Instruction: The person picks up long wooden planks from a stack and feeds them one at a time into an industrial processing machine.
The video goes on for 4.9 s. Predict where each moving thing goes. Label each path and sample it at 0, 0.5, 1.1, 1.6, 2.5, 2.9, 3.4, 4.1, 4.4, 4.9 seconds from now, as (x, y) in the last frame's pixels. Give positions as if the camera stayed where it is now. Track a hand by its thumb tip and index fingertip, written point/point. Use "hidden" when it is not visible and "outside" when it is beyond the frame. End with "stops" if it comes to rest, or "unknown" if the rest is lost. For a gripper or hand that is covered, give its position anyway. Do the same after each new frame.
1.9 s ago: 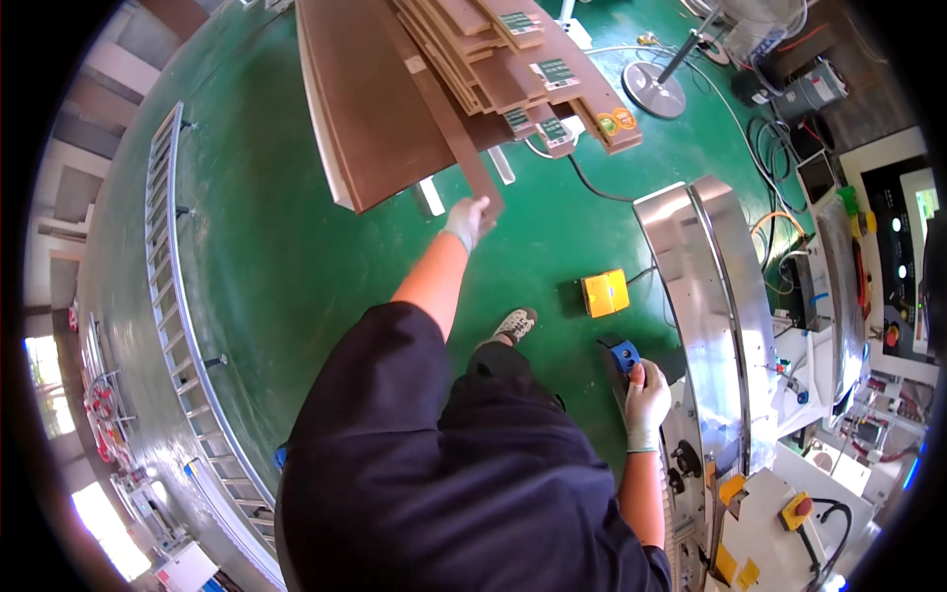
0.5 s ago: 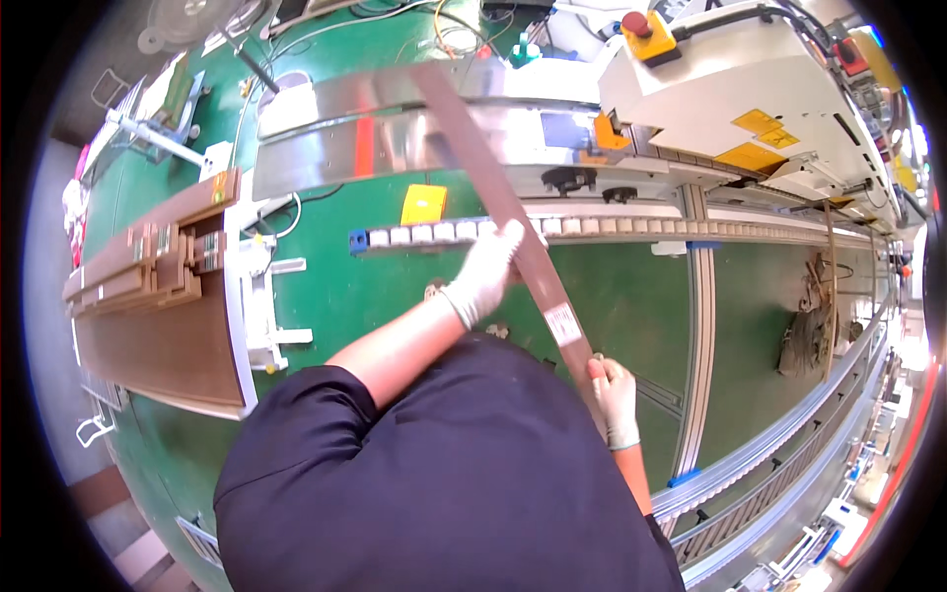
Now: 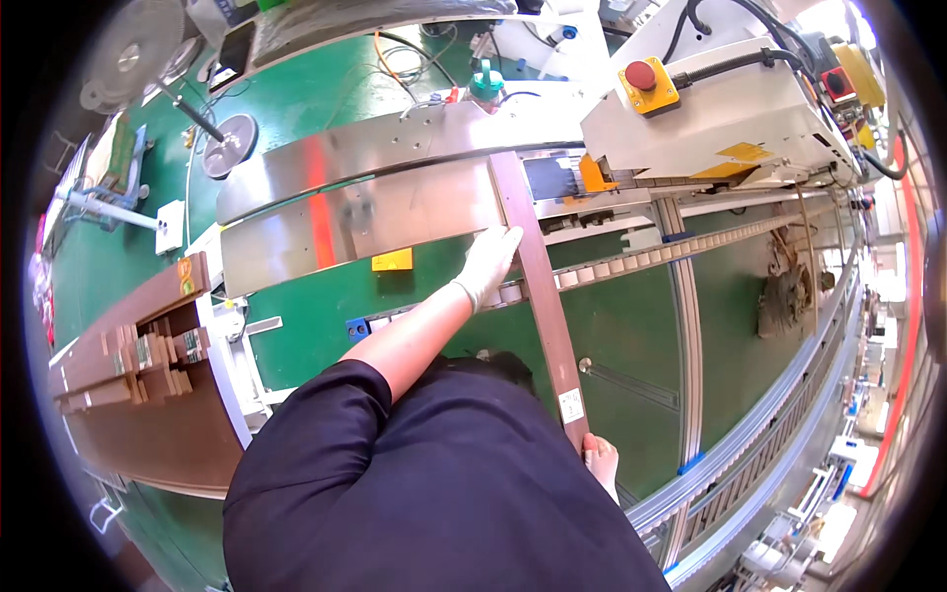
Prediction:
narrow brown plank with white label: (550, 318) (551, 270) (618, 256) (689, 247) (753, 262) hidden hidden hidden hidden hidden
left hand: (520, 234)/(516, 247) (525, 226)/(532, 236) (589, 218)/(591, 232) (644, 204)/(643, 219) (474, 296)/(450, 275) (436, 319)/(424, 291) (260, 402)/(262, 393) (139, 392)/(146, 406) (126, 379)/(134, 393) (132, 396)/(139, 388)
right hand: (587, 436)/(585, 445) (579, 399)/(575, 415) (626, 386)/(624, 403) (669, 353)/(661, 362) (567, 272)/(566, 260) (476, 287)/(480, 271) (358, 323)/(352, 304) (184, 416)/(183, 412) (173, 400)/(175, 397) (152, 413)/(131, 398)

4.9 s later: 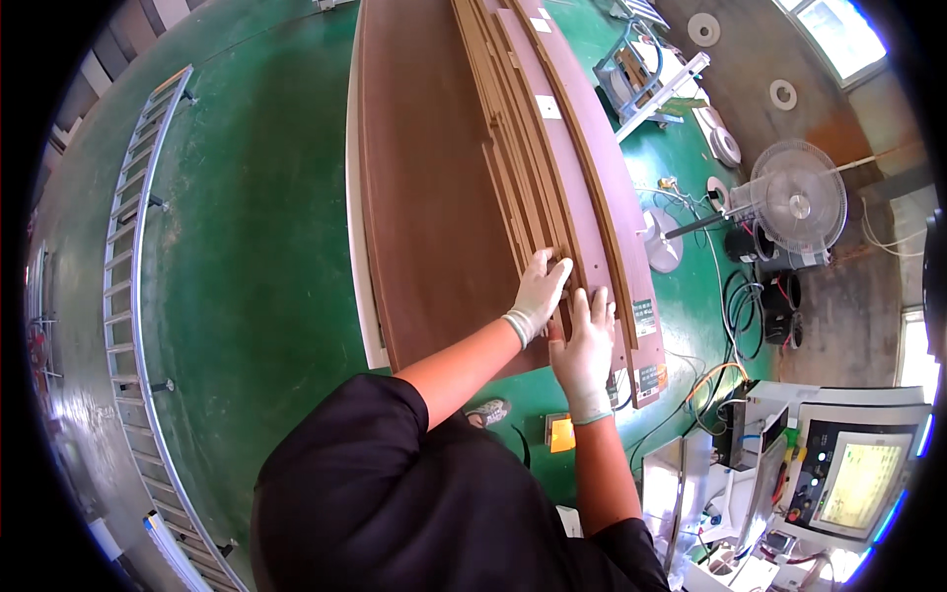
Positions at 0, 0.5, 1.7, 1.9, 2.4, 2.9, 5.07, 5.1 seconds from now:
narrow brown plank with white label: (568, 170) (565, 217) (582, 580) (595, 589) (602, 586) outside hidden hidden
left hand: (567, 260)/(559, 252) (581, 339)/(583, 366) (625, 568)/(626, 563) (630, 574)/(625, 571) (624, 569)/(611, 575) (624, 584)/(616, 586) (553, 267)/(535, 270) (550, 257)/(530, 264)
right hand: (560, 325)/(586, 290) (597, 354)/(605, 336) outside outside outside outside (601, 547)/(604, 546) (601, 547)/(604, 546)

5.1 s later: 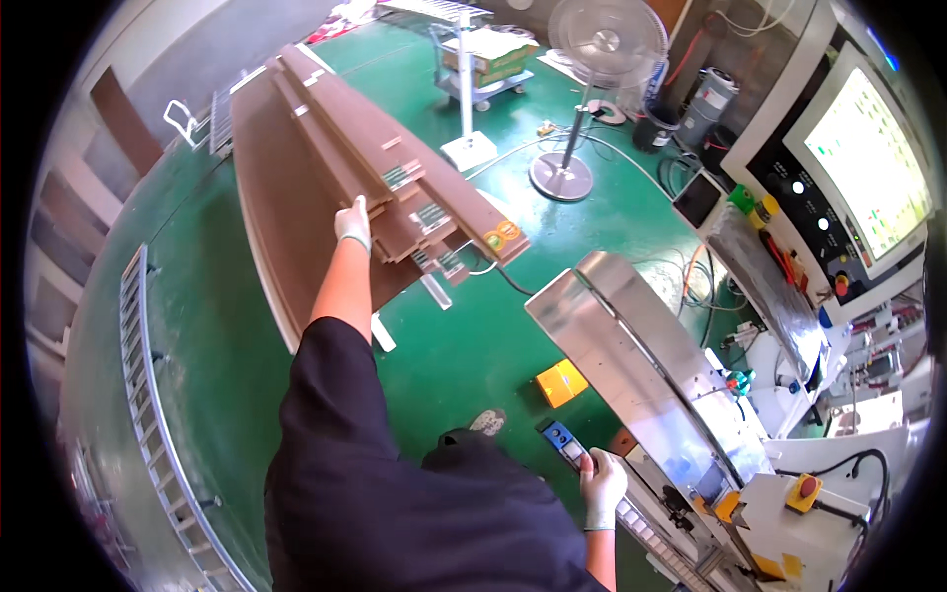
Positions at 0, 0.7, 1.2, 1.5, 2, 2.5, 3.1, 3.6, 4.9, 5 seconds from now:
narrow brown plank with white label: (327, 147) (335, 167) (387, 240) (454, 303) (599, 353) (634, 468) (621, 522) (654, 527) outside outside
left hand: (361, 198)/(360, 214) (384, 240)/(389, 251) (451, 298)/(471, 299) (382, 248)/(404, 252) (559, 254)/(579, 264) (622, 483)/(623, 488) (657, 479)/(645, 490) (666, 493)/(658, 502) (724, 560)/(714, 567) (718, 565)/(706, 567)
right hand: (584, 456)/(592, 455) (592, 437)/(594, 434) (569, 415)/(565, 408) (666, 518)/(669, 506) (602, 545)/(592, 547) outside outside outside outside outside

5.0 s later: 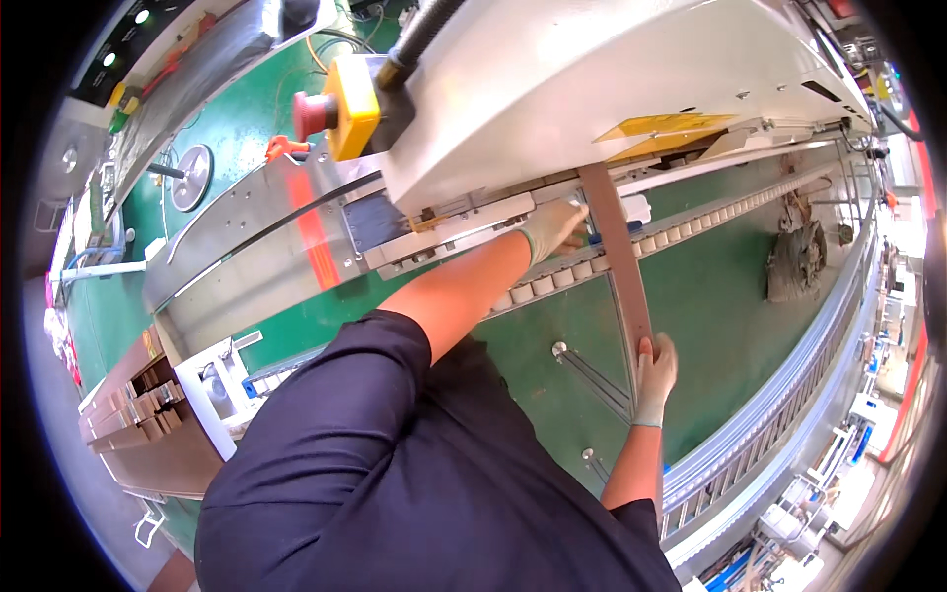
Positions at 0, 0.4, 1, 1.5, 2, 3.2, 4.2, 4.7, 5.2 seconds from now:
narrow brown plank with white label: (627, 284) (659, 274) hidden hidden hidden hidden hidden hidden hidden
narrow brown plank with white label: hidden hidden (120, 454) (121, 448) (129, 479) (192, 401) (377, 373) (355, 357) (412, 326)
left hand: (585, 207)/(584, 220) (419, 324)/(408, 323) (152, 425)/(164, 423) (148, 428)/(157, 428) (184, 434)/(194, 425) (184, 368)/(195, 354) (347, 307)/(361, 311) (346, 281)/(361, 290) (391, 268)/(403, 277)
right hand: (647, 341)/(660, 339) (431, 297)/(437, 285) (291, 350)/(305, 345) (287, 348)/(296, 343) (225, 393)/(223, 383) (481, 392)/(496, 406) (484, 501)/(488, 511) (444, 449)/(452, 461) (486, 432)/(497, 450)

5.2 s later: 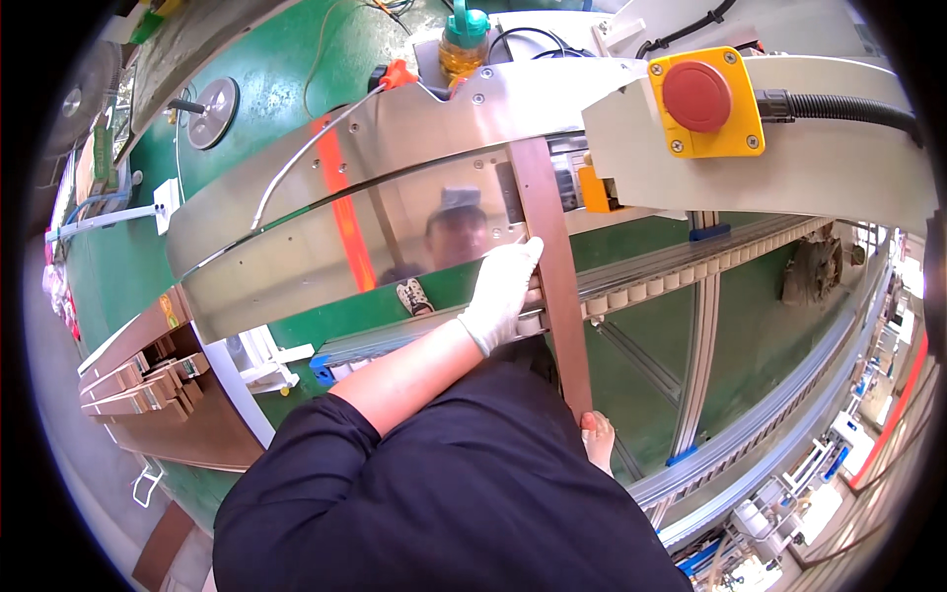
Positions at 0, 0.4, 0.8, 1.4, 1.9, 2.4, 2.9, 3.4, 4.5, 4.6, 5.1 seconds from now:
narrow brown plank with white label: (562, 311) (631, 302) (688, 298) (756, 319) hidden hidden hidden hidden hidden hidden hidden
long brown plank with white label: hidden hidden hidden hidden (146, 450) (141, 458) (149, 502) (166, 495) (266, 489) (296, 465) (448, 397)
left hand: (537, 241)/(545, 252) (601, 218)/(610, 235) (671, 206)/(670, 217) (608, 289)/(594, 278) (297, 339)/(304, 333) (175, 396)/(183, 386) (228, 408)/(239, 391) (223, 408)/(234, 382) (323, 484)/(324, 456) (372, 484)/(378, 454) (502, 446)/(516, 426)
right hand: (586, 413)/(586, 428) (640, 391)/(633, 408) (678, 368)/(667, 380) (671, 274)/(685, 258) (456, 313)/(467, 300) (385, 326)/(402, 316) (296, 376)/(291, 364) (330, 402)/(334, 380) (708, 418)/(708, 398) (710, 433)/(714, 421) (657, 490)/(666, 491)

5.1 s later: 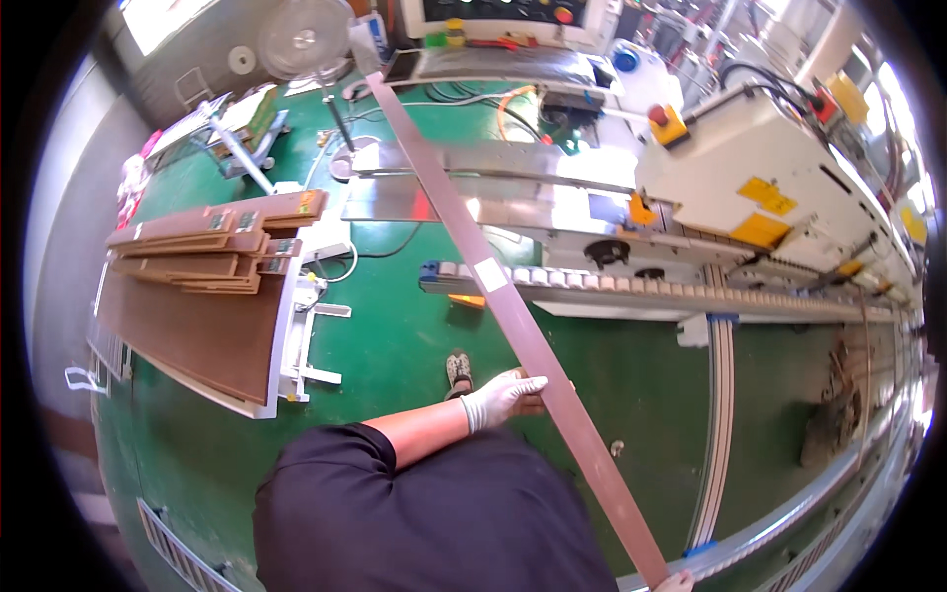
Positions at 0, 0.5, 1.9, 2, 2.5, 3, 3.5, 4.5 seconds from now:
long brown plank with white label: (515, 318) (539, 348) (587, 322) (591, 319) (593, 304) (607, 312) (640, 324) (750, 333)
left hand: (546, 378)/(558, 378) (544, 343)/(555, 352) (571, 244)/(567, 263) (580, 240)/(579, 260) (581, 238)/(584, 251) (593, 242)/(595, 255) (624, 251)/(626, 266) (674, 299)/(669, 289)
right hand: (676, 570)/(685, 574) outside/(619, 585) (599, 418)/(594, 439) (599, 418)/(593, 441) (599, 404)/(592, 429) (613, 407)/(606, 428) (650, 406)/(642, 434) (711, 313)/(724, 300)

